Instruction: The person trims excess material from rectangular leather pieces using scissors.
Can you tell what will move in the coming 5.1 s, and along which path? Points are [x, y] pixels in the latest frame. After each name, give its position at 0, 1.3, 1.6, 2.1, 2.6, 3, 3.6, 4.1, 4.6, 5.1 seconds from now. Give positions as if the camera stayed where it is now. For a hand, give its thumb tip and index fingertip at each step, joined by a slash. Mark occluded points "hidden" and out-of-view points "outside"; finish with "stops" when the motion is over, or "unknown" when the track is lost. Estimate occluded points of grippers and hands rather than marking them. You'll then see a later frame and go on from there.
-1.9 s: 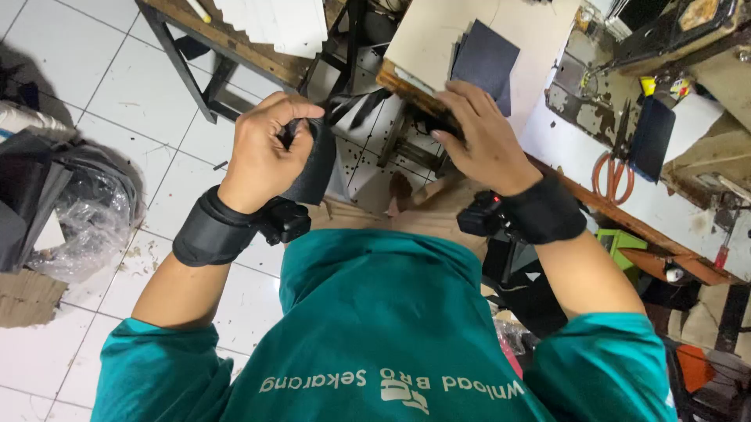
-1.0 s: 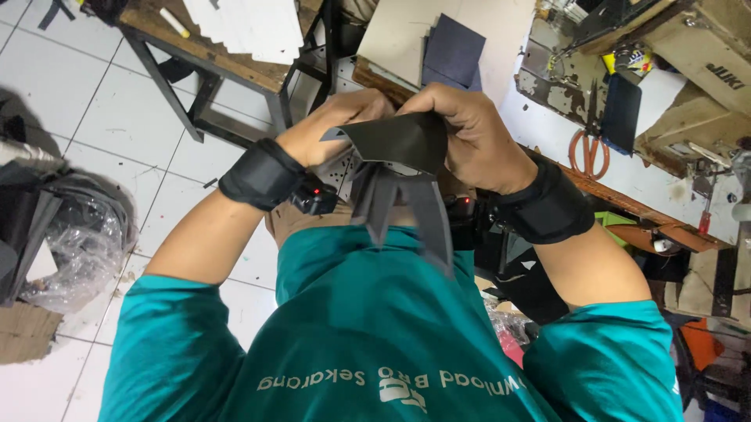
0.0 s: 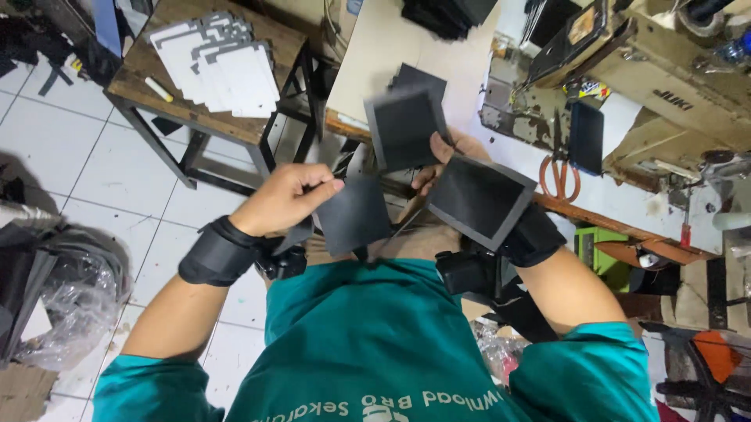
linked bunch of black leather pieces: [405, 188] [425, 152] [444, 172] [406, 125] [370, 89] [366, 87] [377, 92] [381, 92] [404, 82] [444, 95]
left hand: [338, 188]/[327, 195] [386, 161]/[397, 126] [442, 161]/[447, 135] [407, 101]/[403, 107] [385, 68]/[380, 87] [379, 71]/[373, 91] [389, 82]/[386, 103] [390, 85]/[384, 114] [411, 83]/[401, 105] [452, 65]/[448, 71]
right hand: [436, 136]/[418, 131] [454, 153]/[458, 154] [437, 149]/[444, 153] [461, 120]/[463, 123] [432, 73]/[439, 79] [426, 70]/[435, 77] [438, 68]/[446, 75] [436, 73]/[443, 72] [440, 70]/[444, 65] [469, 113]/[467, 64]

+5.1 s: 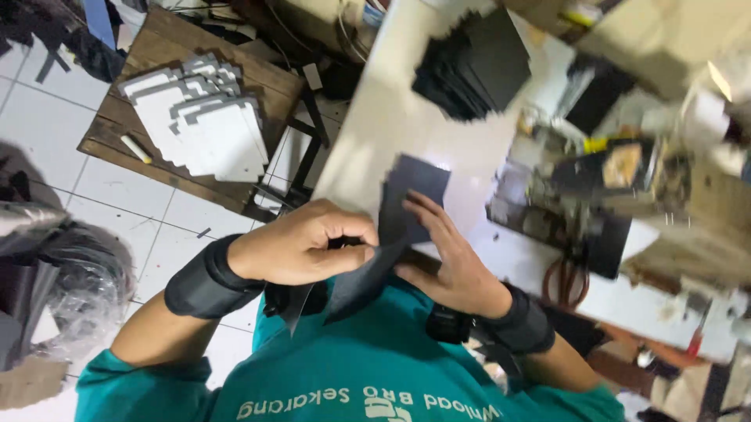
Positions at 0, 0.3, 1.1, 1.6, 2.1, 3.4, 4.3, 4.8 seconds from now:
linked bunch of black leather pieces: [361, 275] [384, 301] [394, 274] [390, 266] [375, 270] [371, 285] [388, 285] [373, 289]
orange-handled scissors: [570, 260] [570, 260] [570, 260] [570, 260] [538, 292] [460, 346] [502, 283] [453, 333]
left hand: [369, 255]/[366, 255] [386, 275]/[385, 276] [345, 247]/[353, 240] [352, 252]/[352, 252] [355, 251]/[358, 246] [361, 264]/[366, 257] [372, 269]/[366, 270] [363, 267]/[364, 266]
right hand: [400, 270]/[405, 204] [411, 292]/[408, 243] [453, 264]/[456, 259] [434, 310]/[442, 288] [511, 287]/[537, 267] [444, 318]/[420, 312] [469, 265]/[484, 250] [443, 306]/[420, 307]

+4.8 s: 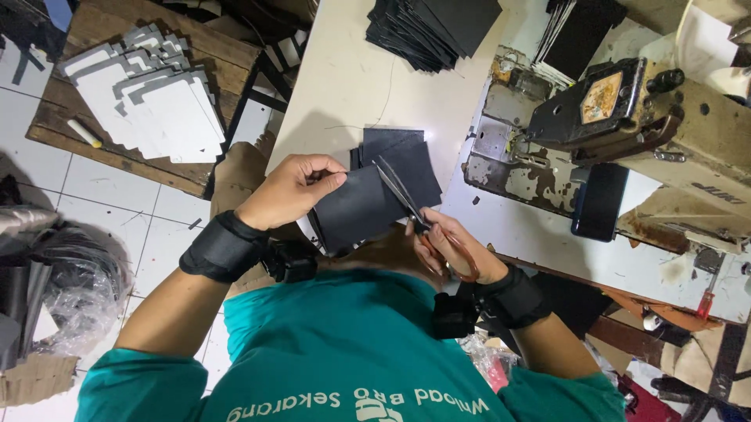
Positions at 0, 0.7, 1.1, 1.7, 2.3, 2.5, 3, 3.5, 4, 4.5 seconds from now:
linked bunch of black leather pieces: [354, 209] [391, 244] [360, 204] [352, 214] [383, 216] [362, 204] [353, 210] [398, 262] [357, 210] [353, 212]
orange-handled scissors: [420, 220] [450, 208] [453, 211] [417, 219] [496, 174] [456, 208] [422, 221] [441, 218] [439, 218] [420, 217]
left hand: [343, 180]/[346, 183] [363, 225]/[368, 224] [343, 175]/[344, 179] [336, 184]/[339, 185] [354, 196]/[354, 199] [352, 175]/[353, 180] [346, 181]/[347, 184] [374, 239]/[372, 240] [348, 178]/[349, 183] [345, 183]/[344, 186]
right hand: [430, 225]/[408, 236] [424, 239]/[437, 210] [449, 223]/[440, 219] [421, 230]/[409, 237] [459, 193]/[476, 175] [450, 224]/[444, 218] [428, 230]/[410, 240] [413, 252]/[419, 229] [443, 232]/[432, 234] [424, 226]/[410, 235]

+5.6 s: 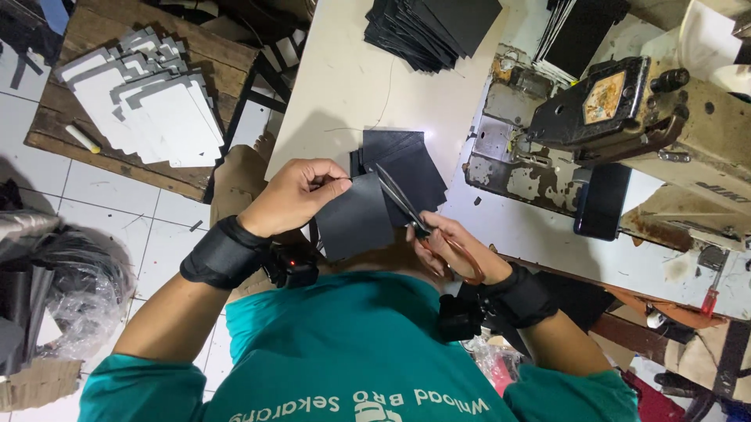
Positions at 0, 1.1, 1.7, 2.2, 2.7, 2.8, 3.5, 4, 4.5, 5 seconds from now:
linked bunch of black leather pieces: [354, 218] [351, 229] [349, 231] [357, 232] [368, 240] [378, 252] [361, 227] [360, 226] [401, 267] [371, 220]
orange-handled scissors: [420, 225] [456, 215] [422, 220] [416, 237] [424, 226] [427, 226] [477, 183] [424, 228] [438, 231] [449, 218]
left hand: [347, 186]/[348, 190] [357, 190]/[357, 194] [352, 194]/[354, 194] [358, 191]/[363, 182] [368, 203]/[367, 200] [379, 211]/[376, 209] [364, 195]/[365, 197] [357, 191]/[359, 193] [374, 249]/[374, 246] [357, 192]/[357, 197]
right hand: [429, 229]/[410, 242] [456, 220]/[446, 222] [423, 230]/[415, 239] [417, 259]/[414, 252] [415, 254]/[413, 235] [407, 259]/[412, 235] [458, 202]/[477, 182] [429, 238]/[416, 244] [417, 262]/[423, 235] [462, 230]/[447, 230]

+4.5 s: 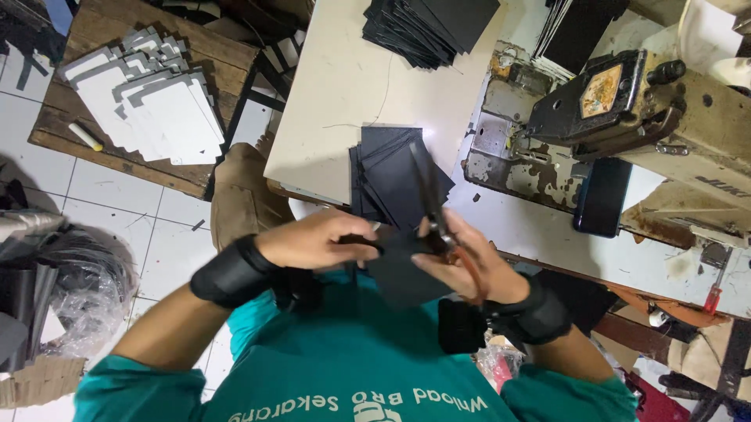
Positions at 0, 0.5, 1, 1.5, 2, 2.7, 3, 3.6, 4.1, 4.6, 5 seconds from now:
linked bunch of black leather pieces: [401, 267] [371, 220] [370, 221] [399, 263] [362, 220] [364, 225] [367, 223] [385, 256] [360, 221] [367, 230] [412, 250]
orange-handled scissors: [439, 231] [450, 218] [429, 222] [430, 233] [442, 220] [423, 228] [423, 220] [462, 221] [431, 238] [427, 220] [438, 222]
left hand: [375, 249]/[374, 246] [358, 192]/[358, 197] [352, 195]/[350, 200] [377, 242]/[372, 244] [349, 189]/[351, 192] [349, 194]/[347, 199] [348, 195]/[346, 199] [352, 244]/[348, 240] [349, 191]/[347, 196] [360, 201]/[357, 203] [380, 169]/[375, 161]
right hand: [417, 262]/[424, 235] [463, 231]/[448, 230] [431, 235]/[422, 240] [409, 266]/[412, 234] [447, 236]/[440, 233] [425, 238]/[417, 244] [419, 231]/[417, 239] [438, 249]/[441, 220] [432, 252]/[422, 254] [419, 239]/[417, 228] [420, 250]/[421, 220]

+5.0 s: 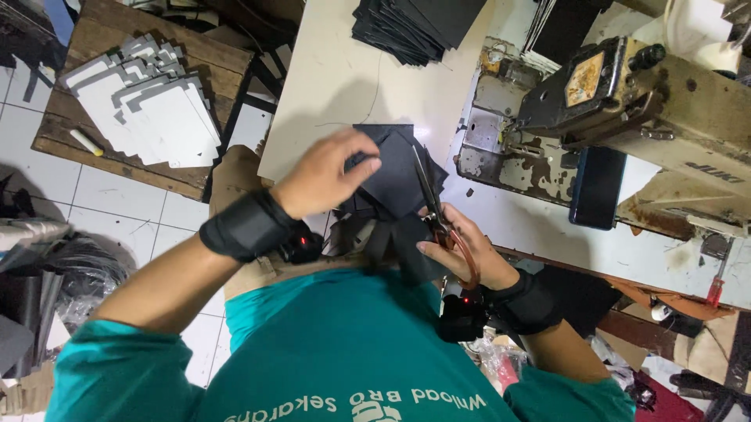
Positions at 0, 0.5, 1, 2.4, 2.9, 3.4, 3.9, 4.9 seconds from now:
linked bunch of black leather pieces: [411, 249] [414, 249] [423, 249] [416, 246] [425, 235] [420, 235] [419, 241] [381, 202]
orange-handled scissors: [437, 220] [431, 218] [453, 220] [444, 211] [437, 204] [437, 211] [437, 206] [471, 159]
small stack of black leather rectangles: [394, 171] [400, 173] [404, 151] outside outside [431, 4] stops
left hand: [376, 169]/[371, 161] [386, 176]/[372, 130] [382, 162]/[369, 135] outside outside outside outside [338, 187]/[340, 193]
right hand: [419, 248]/[419, 219] [417, 248]/[415, 216] [431, 248]/[438, 203] [428, 243]/[423, 212] [429, 238]/[416, 205] [428, 240]/[415, 209] [429, 239]/[416, 204] [445, 180]/[461, 145]

